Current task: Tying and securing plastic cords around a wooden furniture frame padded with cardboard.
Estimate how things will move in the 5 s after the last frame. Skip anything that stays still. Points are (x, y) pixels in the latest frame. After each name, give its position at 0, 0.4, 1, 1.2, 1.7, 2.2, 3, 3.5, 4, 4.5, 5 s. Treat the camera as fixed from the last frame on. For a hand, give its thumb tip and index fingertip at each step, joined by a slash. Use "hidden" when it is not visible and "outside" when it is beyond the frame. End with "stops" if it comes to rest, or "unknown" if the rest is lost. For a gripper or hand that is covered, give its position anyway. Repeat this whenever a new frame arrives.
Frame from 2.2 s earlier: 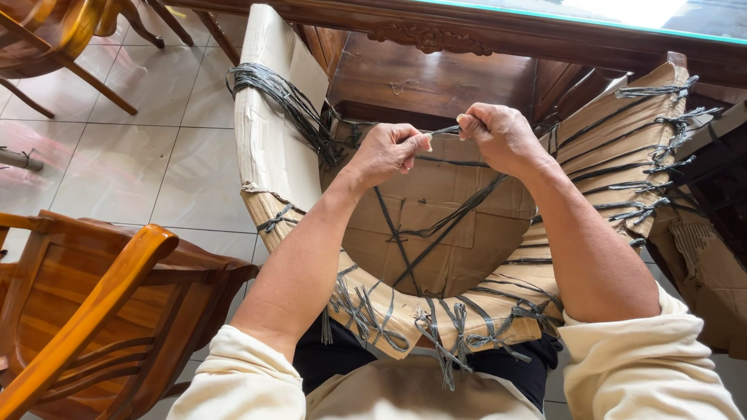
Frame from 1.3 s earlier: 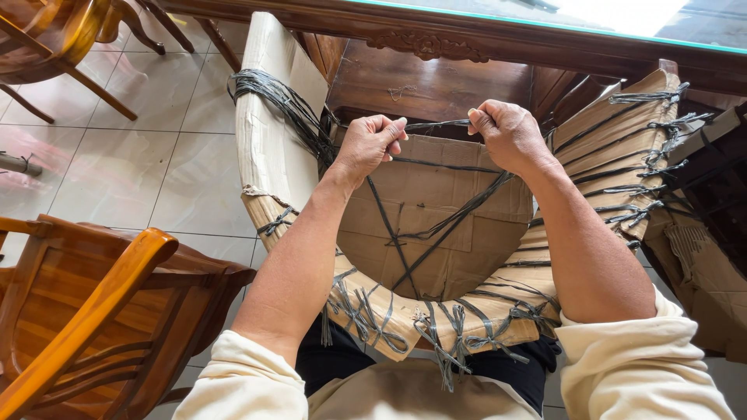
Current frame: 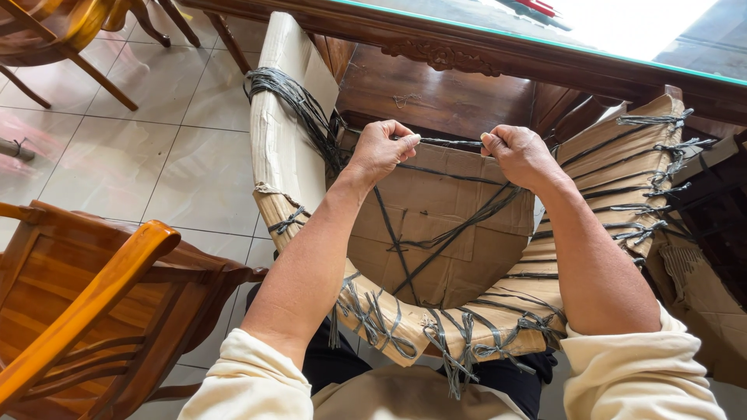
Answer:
dark gray plastic cord: (461, 144) (462, 173) (470, 150) (467, 152) (472, 172) (371, 202) (334, 191) (308, 161) (278, 155) (283, 155) (279, 146)
left hand: (420, 138)/(416, 142) (436, 152)/(434, 153) (432, 142)/(433, 149) (426, 140)/(428, 147) (240, 138)/(261, 160) (328, 216)/(338, 222) (212, 167)/(231, 168) (267, 129)/(274, 132) (285, 157)/(290, 155) (274, 129)/(279, 150) (271, 127)/(273, 147)
right hand: (488, 141)/(487, 159) (460, 159)/(460, 125) (484, 149)/(481, 154) (485, 151)/(483, 157) (484, 173)/(486, 178) (377, 207)/(379, 204) (385, 175)/(392, 184) (316, 140)/(327, 154) (269, 136)/(286, 135) (282, 136)/(286, 140) (285, 139)/(290, 142)

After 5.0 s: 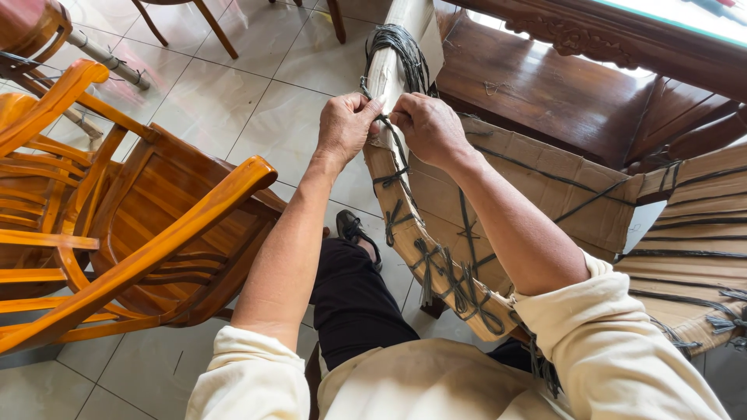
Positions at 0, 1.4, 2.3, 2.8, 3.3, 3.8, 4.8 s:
left hand: (385, 100)/(380, 121) (388, 122)/(375, 116) (364, 122)/(365, 119) (347, 148)/(349, 153) (345, 113)/(346, 128) (361, 101)/(360, 115) (383, 100)/(381, 97)
right hand: (394, 115)/(398, 119) (387, 115)/(381, 126) (388, 121)/(388, 124) (400, 117)/(400, 134) (403, 113)/(403, 124) (406, 119)/(408, 131) (404, 120)/(409, 140)

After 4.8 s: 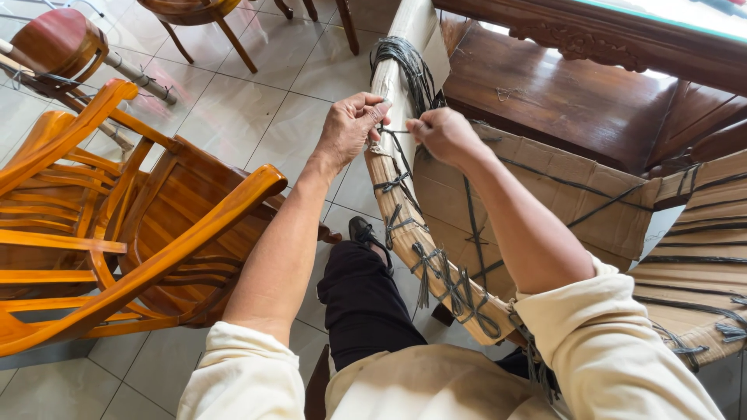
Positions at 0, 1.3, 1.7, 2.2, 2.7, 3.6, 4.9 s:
dark gray plastic cord: (390, 131) (390, 130) (386, 126) (389, 126) (387, 129) (408, 125) (392, 130)
left hand: (389, 107)/(388, 104) (387, 114)/(388, 120) (387, 113)/(390, 117) (389, 119)/(389, 115) (381, 117)/(379, 109) (416, 93)/(410, 106) (381, 106)/(381, 97)
right hand: (412, 126)/(417, 145) (395, 121)/(399, 127) (403, 106)/(405, 119) (407, 102)/(406, 114) (391, 124)/(388, 125) (408, 125)/(409, 138) (405, 120)/(405, 132)

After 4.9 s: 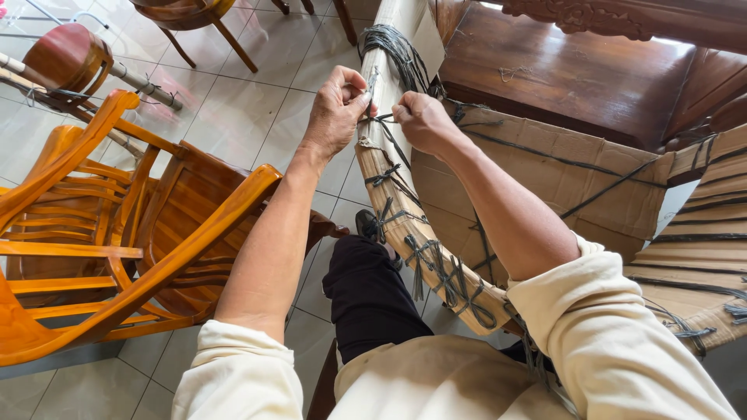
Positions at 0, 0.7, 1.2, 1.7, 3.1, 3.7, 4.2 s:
left hand: (367, 93)/(366, 84) (362, 89)/(353, 80) (362, 90)/(354, 81) (367, 104)/(378, 97) (372, 104)/(370, 102) (370, 106)/(364, 103) (369, 107)/(363, 103)
right hand: (394, 106)/(396, 118) (391, 98)/(389, 101) (389, 111)/(392, 116) (387, 96)/(394, 130) (385, 100)/(389, 102) (386, 113)/(380, 114) (375, 120)/(378, 126)

